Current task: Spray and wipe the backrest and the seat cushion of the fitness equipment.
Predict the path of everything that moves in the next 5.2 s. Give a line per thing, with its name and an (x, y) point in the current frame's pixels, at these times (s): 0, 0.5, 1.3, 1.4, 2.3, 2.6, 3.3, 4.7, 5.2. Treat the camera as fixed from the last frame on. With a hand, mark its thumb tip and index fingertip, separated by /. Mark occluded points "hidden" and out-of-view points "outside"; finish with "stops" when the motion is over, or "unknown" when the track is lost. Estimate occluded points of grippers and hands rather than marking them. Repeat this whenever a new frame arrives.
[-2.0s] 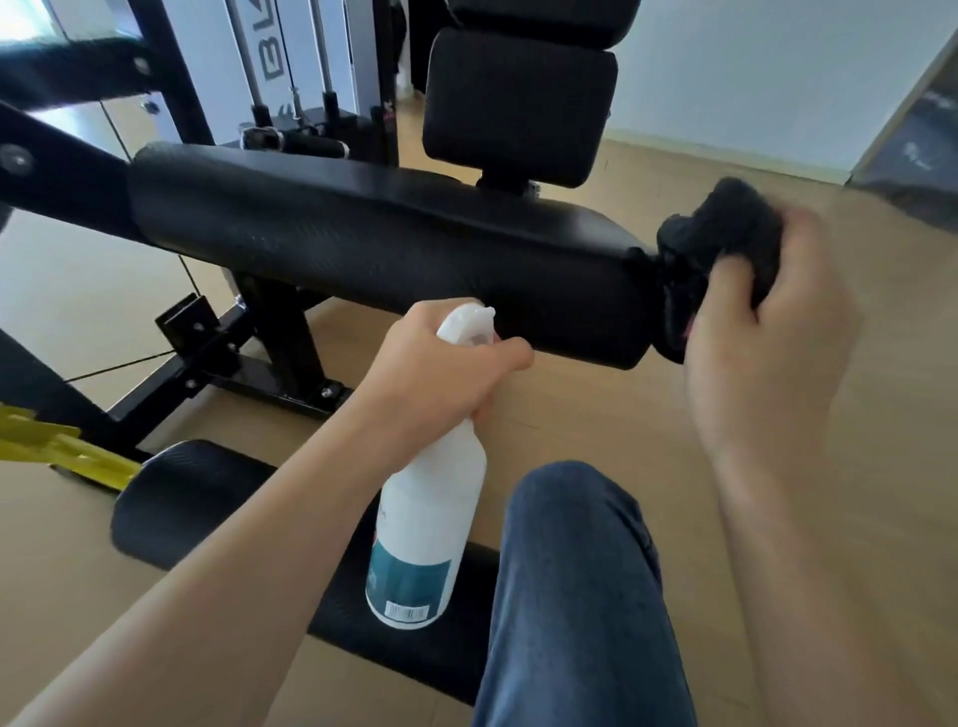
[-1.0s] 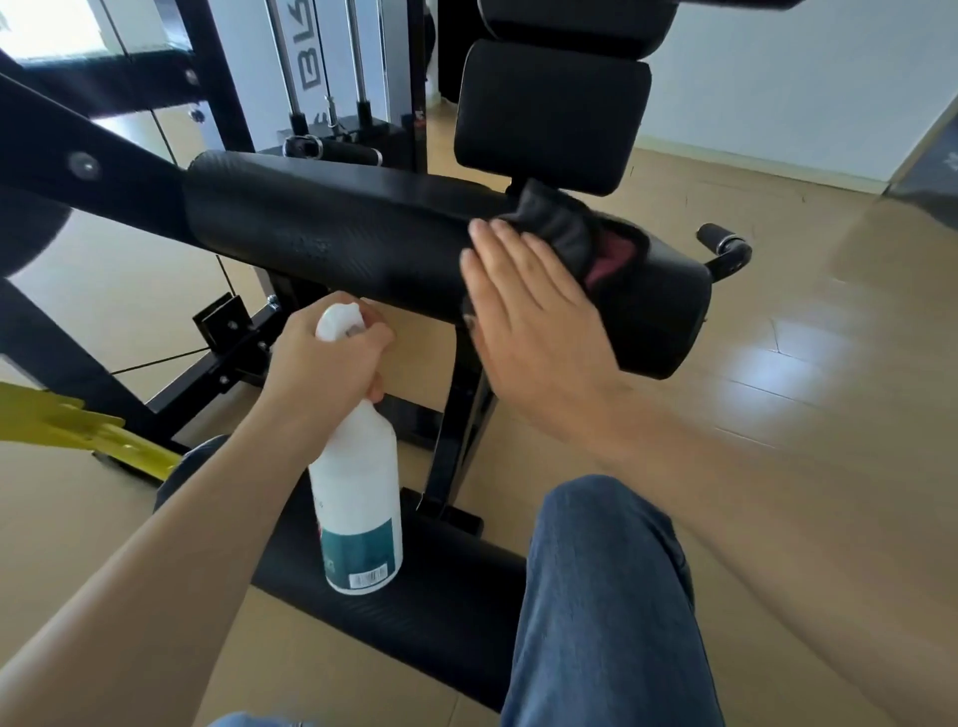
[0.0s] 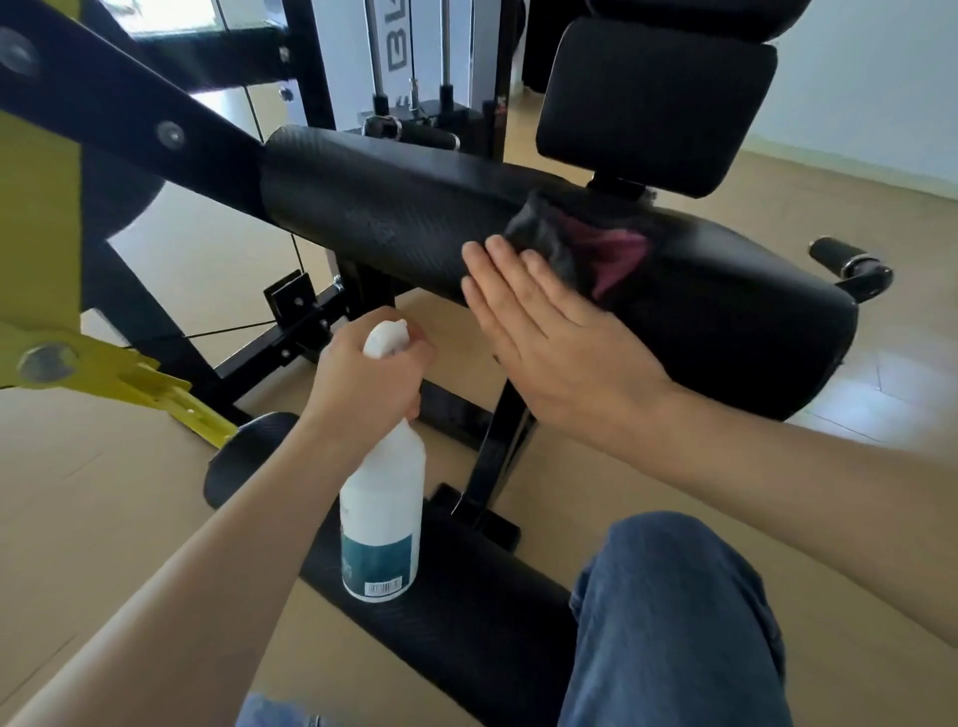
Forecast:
white spray bottle with teal label: (383, 480) (358, 496) (338, 498) (335, 503) (281, 520) (226, 573) (277, 544) (412, 601) (452, 581)
dark gray cleaning cloth: (569, 255) (603, 286) (384, 174) (325, 160) (300, 150) (280, 146) (462, 410) hidden hidden
left hand: (423, 341)/(424, 339) (401, 356)/(403, 358) (360, 353)/(364, 356) (354, 357)/(355, 356) (296, 366)/(295, 374) (256, 395)/(246, 395) (332, 393)/(305, 393) (446, 434)/(427, 422) (506, 431)/(482, 402)
right hand: (501, 338)/(476, 261) (575, 359)/(537, 270) (352, 282)/(306, 201) (304, 265)/(264, 184) (284, 237)/(231, 178) (291, 239)/(240, 185) (458, 420)/(448, 364) unknown

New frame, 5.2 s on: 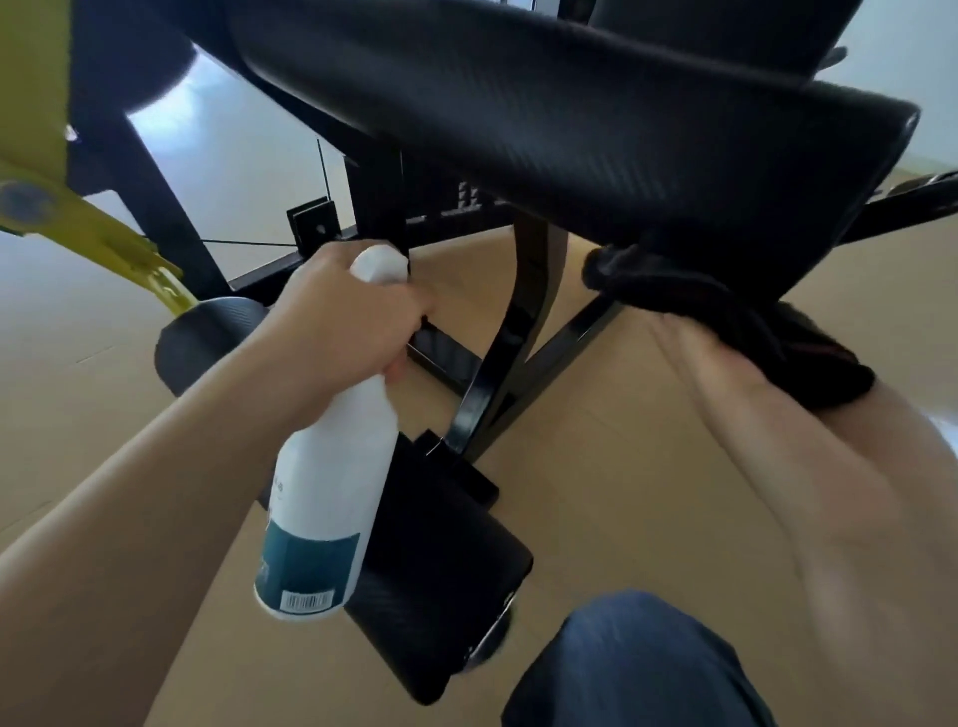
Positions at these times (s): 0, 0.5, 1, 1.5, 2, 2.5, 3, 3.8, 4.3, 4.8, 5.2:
white spray bottle with teal label: (334, 454) (265, 494) (156, 629) (179, 656) (194, 598) (147, 703) (162, 651) (223, 578) (227, 559) (222, 574) (247, 569)
dark gray cleaning cloth: hidden hidden (415, 367) (423, 361) (416, 363) (428, 364) (387, 362) (304, 423) (203, 325) (270, 393) (385, 516)
left hand: (432, 296)/(410, 258) (355, 311)/(332, 289) (240, 441)/(230, 404) (250, 473)/(232, 469) (204, 436)/(194, 460) (284, 567)/(270, 508) (219, 484)/(206, 494) (239, 434)/(221, 408) (226, 439)/(206, 404) (217, 462)/(217, 421) (238, 425)/(222, 409)

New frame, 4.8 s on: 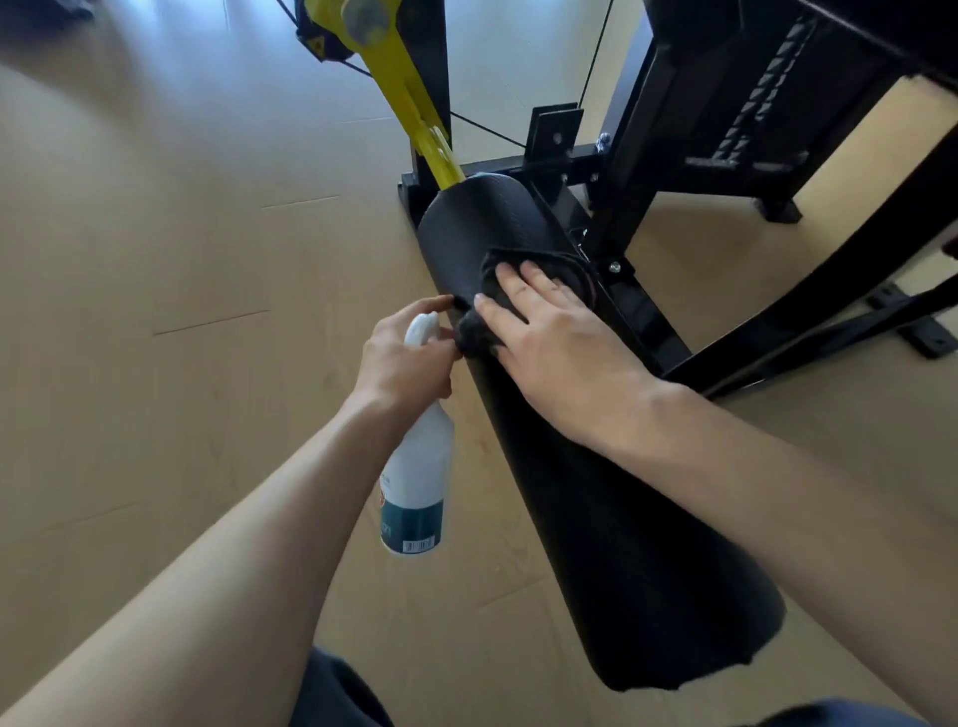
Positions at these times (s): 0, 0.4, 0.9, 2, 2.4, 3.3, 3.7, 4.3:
white spray bottle with teal label: (418, 447) (443, 454) (436, 457) (450, 454) (433, 467) (430, 472) (399, 475) (389, 579)
dark gray cleaning cloth: (524, 292) (622, 478) (553, 382) (526, 318) (612, 538) (651, 344) (700, 350) (686, 359)
left hand: (446, 340)/(457, 300) (487, 312)/(469, 289) (481, 326)/(483, 333) (479, 320)/(478, 349) (465, 339)/(468, 359) (475, 349)/(478, 336) (487, 360)/(477, 358) (556, 539)/(556, 516)
right hand: (508, 341)/(486, 290) (600, 541)/(570, 471) (540, 438)/(520, 384) (524, 319)/(516, 271) (602, 606)/(562, 557) (658, 333)/(625, 340) (721, 317)/(701, 320) (700, 340)/(675, 352)

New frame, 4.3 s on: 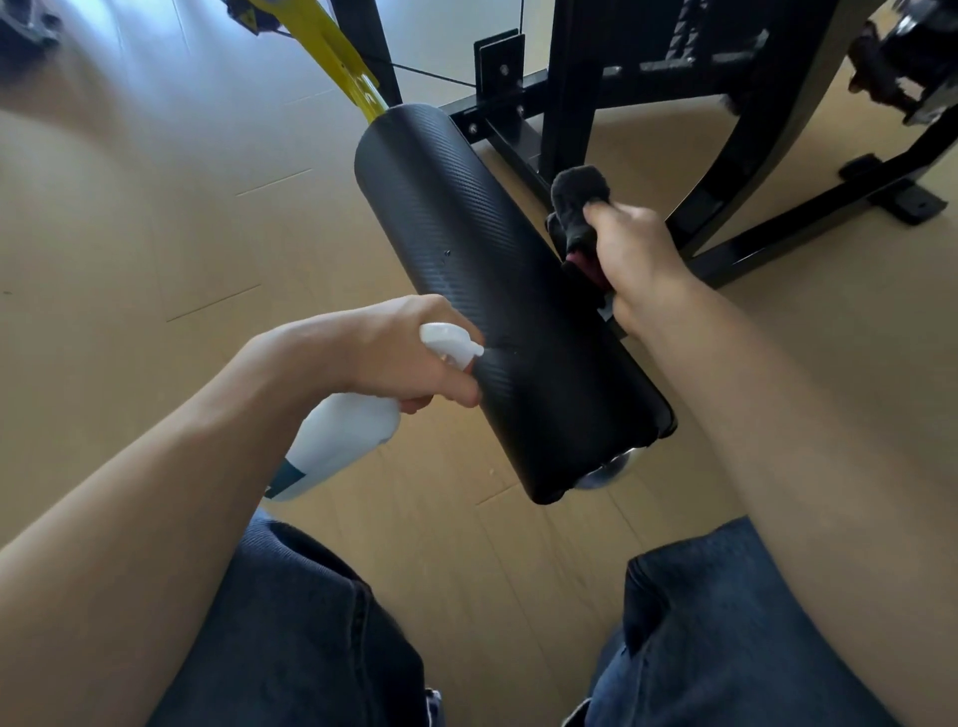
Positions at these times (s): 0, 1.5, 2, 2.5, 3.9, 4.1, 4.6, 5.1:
white spray bottle with teal label: (344, 424) (373, 359) (391, 355) (381, 367) (418, 374) (424, 371) (423, 355) (419, 357)
dark gray cleaning cloth: (579, 225) (399, 135) (368, 157) (444, 250) (538, 395) (482, 316) (562, 381) (466, 234)
left hand: (481, 386)/(474, 364) (368, 236)/(369, 251) (390, 255)/(403, 238) (383, 277)/(386, 248) (453, 245)/(442, 270) (443, 243)/(443, 267) (435, 232)/(439, 249) (426, 232)/(438, 242)
right hand: (590, 206)/(565, 218) (408, 118)/(396, 106) (354, 161)/(356, 155) (435, 304)/(419, 289) (529, 415)/(499, 405) (481, 331)/(451, 317) (578, 410)/(538, 380) (480, 238)/(460, 216)

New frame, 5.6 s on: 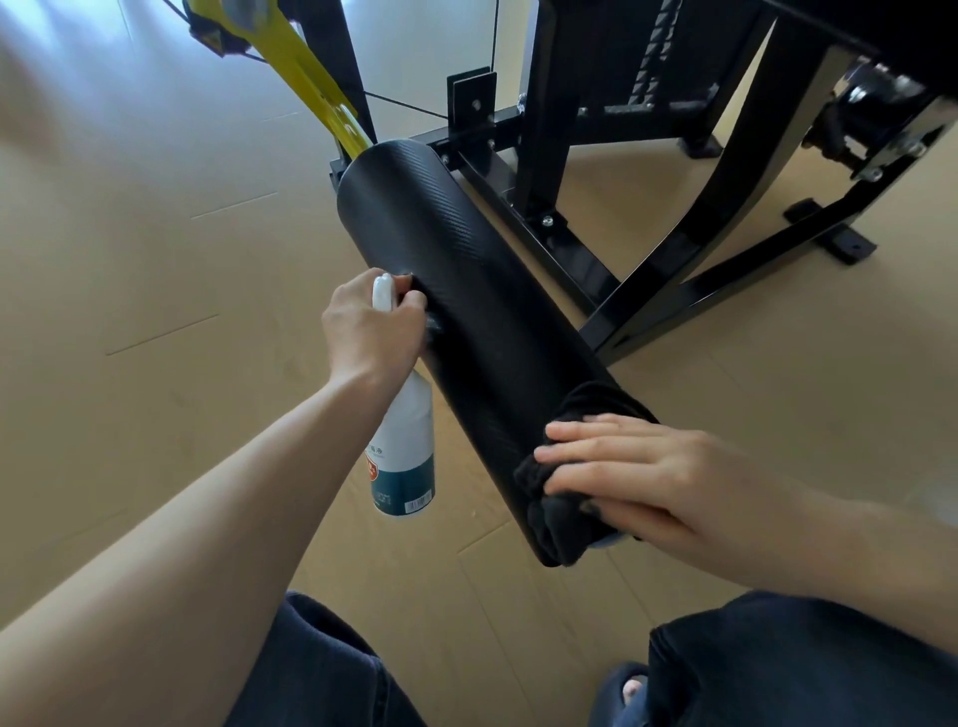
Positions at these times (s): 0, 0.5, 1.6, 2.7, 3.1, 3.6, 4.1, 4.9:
white spray bottle with teal label: (398, 415) (378, 455) (338, 401) (358, 420) (382, 428) (378, 421) (389, 409) (382, 390)
dark gray cleaning cloth: (581, 465) (551, 272) (549, 265) (511, 284) (548, 445) (415, 284) (530, 421) (359, 193)
left hand: (412, 287)/(417, 293) (411, 353)/(413, 351) (371, 245)/(356, 275) (382, 286)/(378, 301) (419, 293)/(397, 295) (376, 294)/(392, 294) (378, 293)/(388, 301) (367, 284)/(381, 298)
right hand: (581, 491)/(540, 471) (566, 261)/(547, 260) (561, 252)/(548, 244) (532, 266)/(500, 241) (550, 487)/(507, 468) (413, 288)/(393, 281) (543, 465)/(503, 450) (358, 187)/(342, 184)

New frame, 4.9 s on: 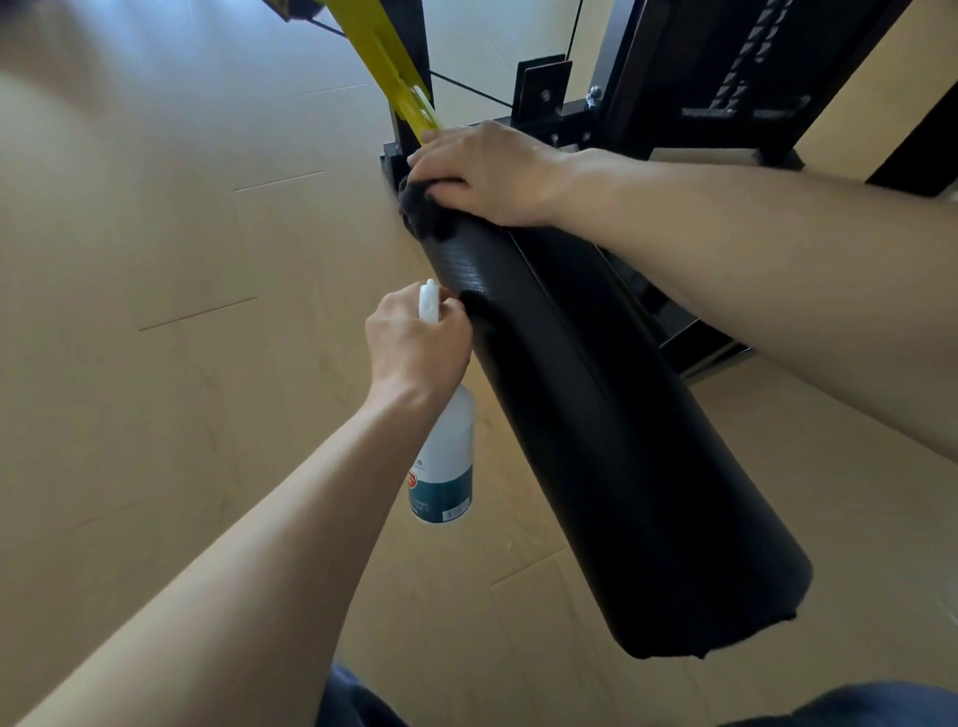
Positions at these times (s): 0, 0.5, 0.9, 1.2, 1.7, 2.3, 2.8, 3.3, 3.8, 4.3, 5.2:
white spray bottle with teal label: (443, 424) (434, 422) (438, 411) (444, 414) (427, 441) (442, 458) (449, 458) (453, 459) (410, 449) (428, 485) (412, 489)
dark gray cleaning cloth: (437, 195) (517, 319) (419, 170) (455, 137) (615, 423) (602, 403) (629, 471) (473, 197) (642, 449) (645, 302) (636, 295)
black cylindrical roller pad: (587, 390) (587, 390) (587, 390) (590, 385) (584, 383) (605, 397) (605, 393) (599, 397) (600, 409) (602, 410) (612, 416)
left hand: (439, 303)/(451, 318) (430, 312)/(448, 320) (455, 275)/(445, 315) (499, 259)/(464, 293) (476, 286)/(458, 315) (511, 290)/(473, 286) (493, 307)/(475, 305) (485, 314)/(482, 322) (477, 318)/(460, 295) (489, 337)/(471, 330) (482, 352)/(471, 357)
right hand: (438, 189)/(418, 182) (533, 354)/(492, 342) (422, 165)/(400, 161) (469, 133)/(448, 119) (643, 473)/(596, 421) (620, 442)/(576, 404) (662, 490)/(605, 458) (487, 194)/(456, 180) (672, 444)/(629, 408) (651, 306)/(630, 307) (651, 289)/(634, 282)

